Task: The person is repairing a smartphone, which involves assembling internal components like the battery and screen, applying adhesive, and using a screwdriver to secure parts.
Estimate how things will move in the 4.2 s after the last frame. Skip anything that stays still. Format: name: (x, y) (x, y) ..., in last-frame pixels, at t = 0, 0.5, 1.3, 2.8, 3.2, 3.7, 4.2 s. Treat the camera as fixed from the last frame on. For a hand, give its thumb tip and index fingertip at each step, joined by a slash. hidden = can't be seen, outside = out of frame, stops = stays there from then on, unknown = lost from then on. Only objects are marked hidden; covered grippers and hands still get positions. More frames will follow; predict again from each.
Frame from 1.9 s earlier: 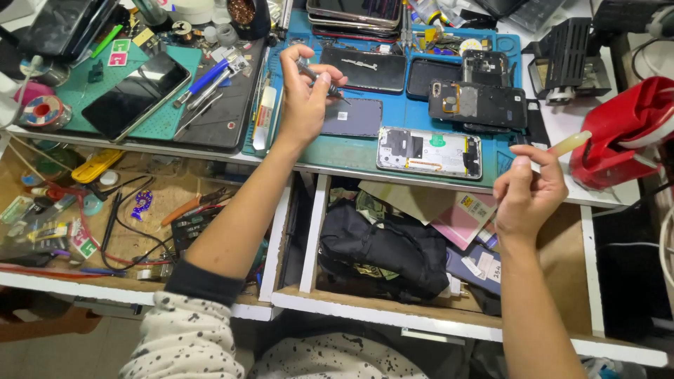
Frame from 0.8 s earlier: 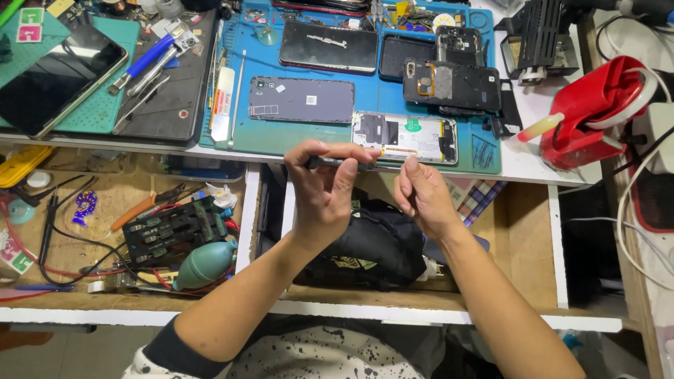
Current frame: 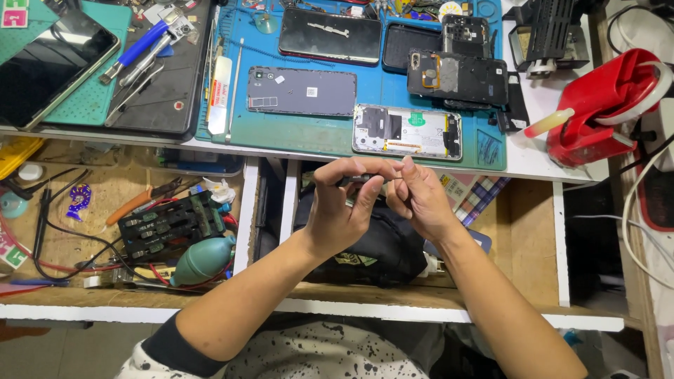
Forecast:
dark precision screwdriver: (360, 179) (364, 177) (372, 170) (394, 84) (398, 82) (400, 92) (402, 81)
left hand: (384, 176)/(364, 164) (386, 177)/(365, 167) (383, 176)/(362, 160) (397, 89)/(416, 53) (398, 92)/(419, 54) (426, 105)/(430, 56) (415, 81)/(423, 46)
right hand: (409, 156)/(406, 199) (409, 155)/(405, 192) (424, 147)/(395, 179) (410, 175)/(407, 186) (410, 174)/(406, 183) (411, 174)/(410, 185) (414, 173)/(413, 186)

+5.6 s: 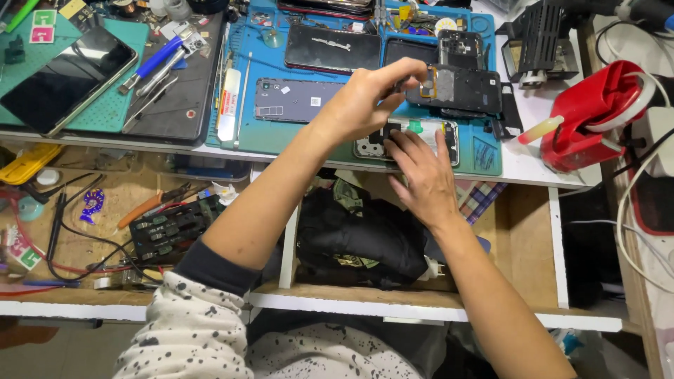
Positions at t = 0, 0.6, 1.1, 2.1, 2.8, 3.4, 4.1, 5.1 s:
dark precision screwdriver: (392, 92) hidden hidden hidden (268, 80) (266, 78) (297, 100) hidden
left hand: (398, 94)/(425, 79) (399, 103)/(430, 70) (409, 84)/(424, 40) (400, 94)/(414, 47) (274, 73)/(256, 35) (274, 70)/(256, 31) (314, 100)/(299, 84) (286, 149)/(306, 135)

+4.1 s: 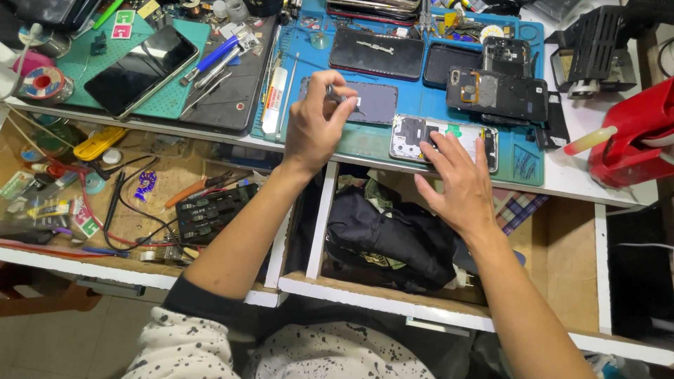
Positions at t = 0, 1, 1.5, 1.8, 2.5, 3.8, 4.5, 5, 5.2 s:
dark precision screwdriver: (339, 99) hidden hidden hidden hidden (416, 143) (462, 152) stops
left hand: (355, 100)/(343, 84) (323, 148)/(343, 135) (309, 152)/(342, 132) (305, 153)/(331, 127) (322, 153)/(353, 110) (440, 157)/(430, 97) (479, 165)/(468, 127) (481, 161)/(478, 122) (480, 160)/(477, 122)
right hand: (417, 178)/(421, 144) (414, 176)/(419, 146) (416, 176)/(420, 146) (416, 176)/(421, 147) (416, 176)/(421, 147) (463, 163)/(451, 173) (498, 146)/(485, 171) (492, 151)/(475, 181) (490, 150)/(476, 182)

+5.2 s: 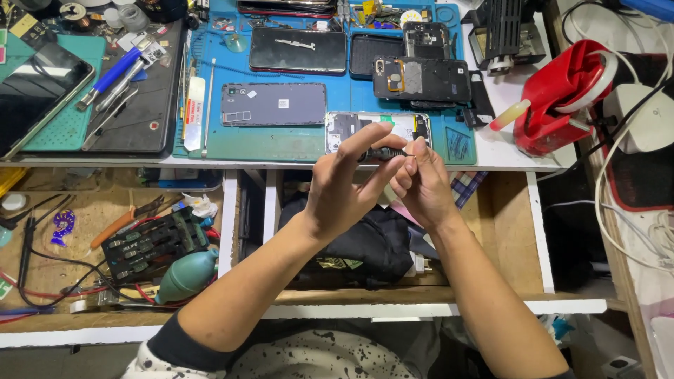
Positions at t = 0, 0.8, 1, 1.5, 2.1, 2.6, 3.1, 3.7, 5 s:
dark precision screwdriver: (381, 154) (379, 143) (373, 140) (339, 107) (349, 106) (354, 112) (370, 122) (357, 111) (356, 109)
left hand: (405, 157)/(391, 120) (393, 149)/(390, 102) (387, 146)/(383, 99) (360, 114)/(334, 74) (357, 114)/(362, 68) (358, 119)/(372, 74) (360, 128)/(385, 110) (377, 114)/(367, 80) (376, 108)/(378, 72)
right hand: (422, 140)/(414, 174) (411, 143)/(405, 171) (409, 145)/(405, 172) (439, 144)/(407, 144) (380, 157)/(375, 170) (377, 159)/(375, 172) (374, 164)/(373, 177) (370, 138)/(376, 168) (362, 149)/(359, 151)

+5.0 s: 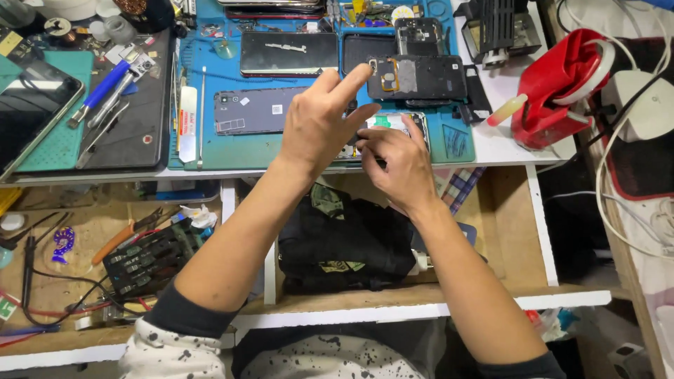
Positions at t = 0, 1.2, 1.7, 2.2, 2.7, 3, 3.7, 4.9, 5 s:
dark precision screwdriver: (352, 108) hidden (350, 98) hidden hidden hidden (177, 119) (363, 157) (377, 160)
left hand: (372, 106)/(372, 70) (369, 101)/(380, 73) (373, 102)/(361, 69) (364, 116)/(384, 83) (361, 107)/(371, 73) (355, 123)/(368, 77) (189, 121)/(145, 93) (339, 188)/(373, 145) (343, 190)/(360, 132)
right hand: (361, 148)/(358, 150) (303, 225)/(320, 226) (316, 205)/(331, 216) (317, 205)/(333, 216) (313, 208)/(331, 218) (306, 215)/(325, 217) (350, 165)/(348, 177) (356, 181)/(337, 138) (361, 165)/(343, 134)

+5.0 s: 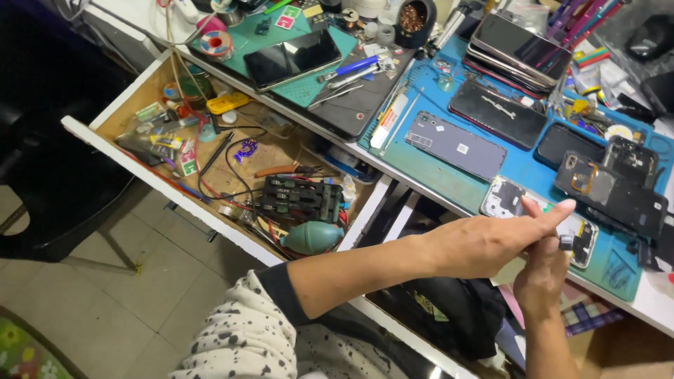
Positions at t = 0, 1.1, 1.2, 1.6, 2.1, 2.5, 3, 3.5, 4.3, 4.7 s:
dark precision screwdriver: (564, 243) (499, 203) (451, 115) (444, 140) (437, 145) (440, 141) (436, 170) (433, 180) (429, 182) (427, 182)
left hand: (502, 247)/(568, 212) (508, 225)/(510, 227) (468, 140)/(475, 142) (458, 155)/(458, 138) (447, 154)/(444, 112) (456, 150)/(448, 115) (453, 179)/(443, 159) (439, 182)/(451, 176) (408, 191)/(447, 172) (410, 193)/(443, 166)
right hand: (555, 239)/(529, 203) (551, 262)/(536, 199) (568, 259)/(555, 198) (588, 256)/(562, 199) (600, 259)/(562, 202) (594, 251)/(556, 203) (591, 247)/(555, 204) (582, 242)/(546, 205) (498, 239)/(469, 225) (501, 239)/(472, 227)

